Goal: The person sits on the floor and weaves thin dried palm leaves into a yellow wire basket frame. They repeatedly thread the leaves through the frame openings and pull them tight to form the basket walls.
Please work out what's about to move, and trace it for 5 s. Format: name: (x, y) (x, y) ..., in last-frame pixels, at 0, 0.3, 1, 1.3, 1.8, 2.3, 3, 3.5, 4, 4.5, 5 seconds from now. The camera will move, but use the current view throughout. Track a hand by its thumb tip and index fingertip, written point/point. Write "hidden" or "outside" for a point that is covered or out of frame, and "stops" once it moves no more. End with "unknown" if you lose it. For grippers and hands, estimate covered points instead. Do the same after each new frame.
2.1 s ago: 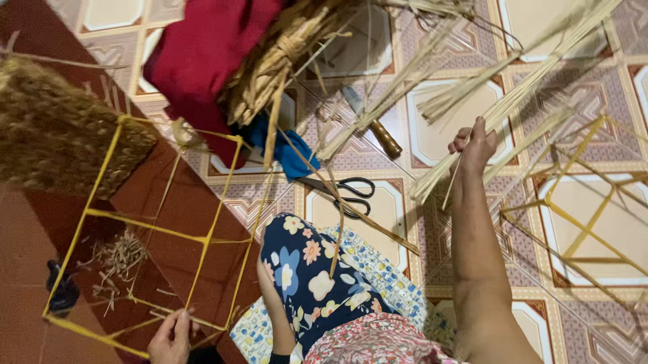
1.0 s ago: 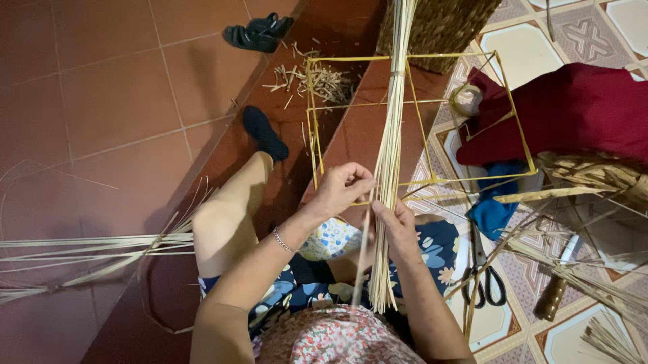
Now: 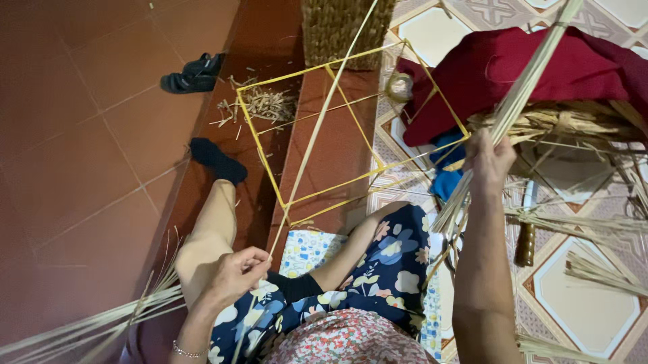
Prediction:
tied bundle of pale reed strips: (524, 85) (550, 83) (453, 185) stops
thin pale reed strip: (309, 150) (327, 158) (328, 171) (335, 174) (290, 172) (184, 196) (147, 237) (141, 264) (211, 246) (199, 254) (199, 255)
left hand: (268, 265)/(269, 263) (285, 254)/(287, 249) (301, 241)/(302, 243) (294, 253)/(296, 248) (283, 249)/(282, 237) (246, 240)/(239, 236) (207, 242)/(203, 236) (205, 248)/(203, 242) (298, 236)/(294, 225) (311, 228)/(308, 224) (312, 228)/(309, 224)
right hand: (484, 126)/(480, 138) (517, 139)/(523, 139) (369, 193)/(363, 185) (327, 186)/(324, 184) (313, 188)/(307, 176) (300, 261)/(299, 262) (320, 241)/(320, 239) (337, 212)/(335, 207) (327, 225)/(331, 221) (333, 224)/(329, 223) (334, 223)/(330, 223)

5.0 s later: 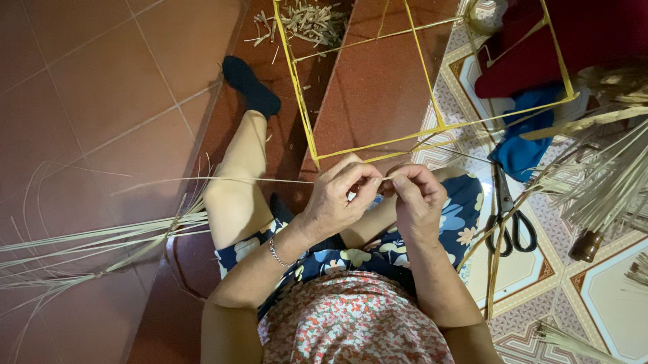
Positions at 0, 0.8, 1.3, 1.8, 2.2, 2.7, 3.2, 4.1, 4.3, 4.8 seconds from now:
thin pale reed strip: (248, 179) (273, 185) (279, 256) (276, 225) (306, 204) (300, 172) (294, 172) (336, 75) (384, 108) (342, 341)
left hand: (377, 182)/(375, 177) (353, 208)/(367, 200) (345, 357)/(354, 352) (327, 335)/(335, 290) (287, 196)/(289, 190) (284, 164)/(287, 156) (271, 158)/(270, 154) (276, 142)/(280, 136) (305, 154)/(312, 149) (307, 340)/(323, 339)
right hand: (400, 178)/(394, 177) (416, 184)/(412, 187) (446, 307)/(437, 308) (466, 263)/(456, 280) (530, 127)/(513, 144) (510, 88)/(506, 92) (511, 65)/(504, 70) (383, 111)/(379, 113) (335, 139)/(323, 133) (384, 304)/(395, 310)

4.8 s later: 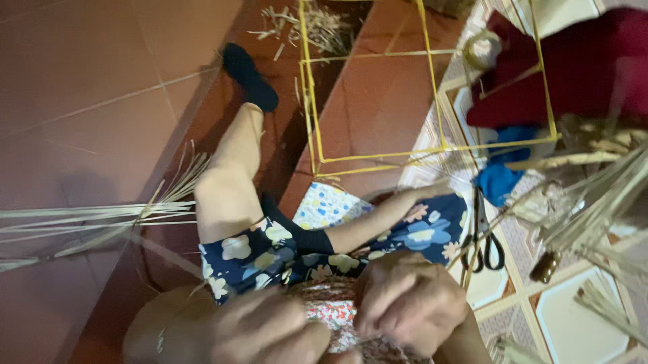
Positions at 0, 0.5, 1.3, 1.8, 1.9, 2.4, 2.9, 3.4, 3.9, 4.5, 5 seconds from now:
thin pale reed strip: (354, 342) (400, 316) (376, 327) (434, 274) (423, 275) (345, 255) (310, 225) (307, 235) stops
flat tan dried leaf strip: (518, 269) (518, 269) (518, 269) (518, 269) (518, 269) (598, 333) (549, 353) (363, 226) (335, 201) (330, 194) (387, 227)
left hand: (330, 337)/(357, 336) (323, 321)/(338, 301) (340, 316)/(348, 299) (358, 255)/(366, 248) (348, 253)/(354, 247) (257, 243)/(254, 246) (256, 224)/(259, 223) (319, 212)/(318, 194) (305, 174)/(313, 175) (310, 174)/(314, 166) (316, 158)/(319, 155)
right hand: (390, 309)/(395, 316) (438, 292)/(436, 294) outside (498, 275)/(498, 269) (496, 250)/(503, 246) (493, 277)/(493, 275) (569, 341)/(561, 340) (401, 227)/(401, 223) (353, 205)/(355, 201) (357, 195)/(358, 193) (345, 175)/(347, 171)

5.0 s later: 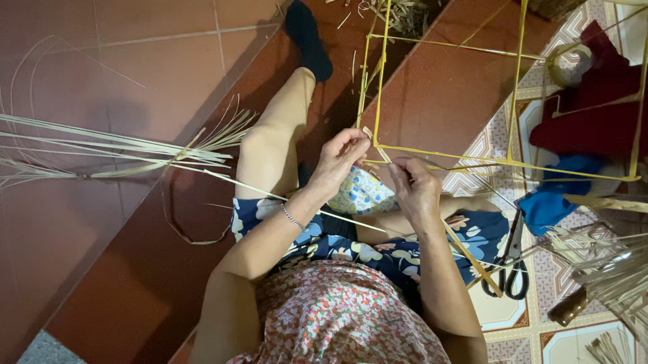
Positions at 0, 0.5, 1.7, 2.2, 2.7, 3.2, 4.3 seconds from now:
thin pale reed strip: (349, 220) (349, 220) (349, 220) (349, 220) (349, 220) (349, 220) (342, 175)
flat tan dried leaf strip: (446, 229) (454, 232) (518, 94) (427, 95) (458, 195) (504, 67) (423, 148)
left hand: (365, 143)/(367, 141) (366, 152)/(371, 144) (366, 153)/(380, 136) (374, 148)/(379, 148) (361, 155)/(375, 138) (364, 159)/(386, 147) (235, 160)/(243, 159)
right hand: (392, 166)/(395, 162) (389, 168)/(393, 166) (558, 67)/(476, 58) (392, 171)/(402, 156) (475, 157)/(435, 161) (534, 69)/(481, 93) (395, 168)/(389, 170)

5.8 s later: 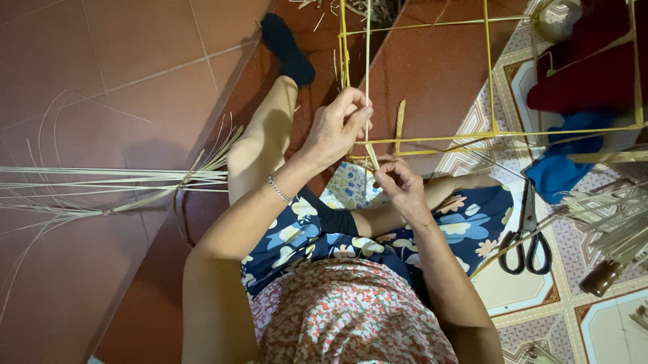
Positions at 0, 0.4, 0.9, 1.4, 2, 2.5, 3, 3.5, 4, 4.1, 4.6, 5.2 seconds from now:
thin pale reed strip: (368, 51) (370, 55) (350, 46) (375, 44) (363, 47) (368, 64) (345, 50) (345, 46) (363, 48) (363, 51) (397, 50) (385, 48)
flat tan dried leaf strip: (398, 142) (400, 146) (401, 164) (421, 129) (357, 30) (353, 79) (368, 129) (359, 152) (393, 139) (387, 132) (379, 147) (396, 130)
left hand: (369, 112)/(367, 107) (369, 123)/(366, 124) (363, 135)/(364, 126) (359, 134)/(366, 119) (366, 136)/(372, 132) (366, 141)/(368, 141) (366, 139)/(367, 133) (367, 131)/(372, 131) (362, 149)/(364, 135) (365, 147)/(366, 133) (368, 148)/(371, 146) (369, 152)/(376, 132)
right hand: (378, 175)/(377, 176) (381, 176)/(380, 178) (407, 152)/(389, 143) (441, 119)/(417, 127) (439, 112)/(410, 134) (373, 158)/(376, 156) (354, 167)/(362, 164) (347, 173)/(347, 171) (407, 136)/(418, 135) (404, 118)/(416, 114) (382, 151)/(393, 145) (411, 112)/(424, 110)

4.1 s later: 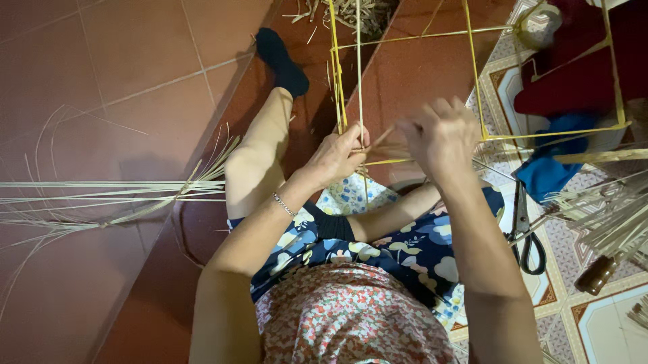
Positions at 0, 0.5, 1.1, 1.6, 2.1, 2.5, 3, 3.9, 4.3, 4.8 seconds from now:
thin pale reed strip: (359, 61) (393, 59) (381, 58) (398, 61) (336, 9) (321, 0) (337, 4) (351, 56) stops
flat tan dried leaf strip: (385, 140) (377, 154) (393, 137) (410, 142) (436, 172) (436, 172) (436, 172) (436, 172) (388, 160) (390, 163)
yellow wire basket frame: (472, 59) (470, 58) (476, 64) (470, 65) (458, 84) (457, 78) (480, 67) stops
thin pale reed strip: hidden hidden hidden hidden hidden (627, 200) (573, 194) (393, 175) (141, 73) (368, 50)
left hand: (364, 154)/(365, 141) (367, 154)/(371, 153) (369, 159)/(375, 139) (372, 159)/(378, 159) (367, 156)/(374, 135) (361, 146)/(362, 124) (378, 171)/(382, 163) (244, 230)/(252, 225) (266, 187)/(261, 180) (369, 120)/(369, 112)
right hand: (402, 125)/(413, 121) (381, 158)/(392, 152) (408, 119)/(421, 117) (385, 168)/(392, 158) (444, 193)/(436, 188) (549, 218)/(538, 216) (427, 248)/(422, 249) (385, 178)/(396, 152) (384, 162)/(383, 165) (377, 165)/(384, 149)

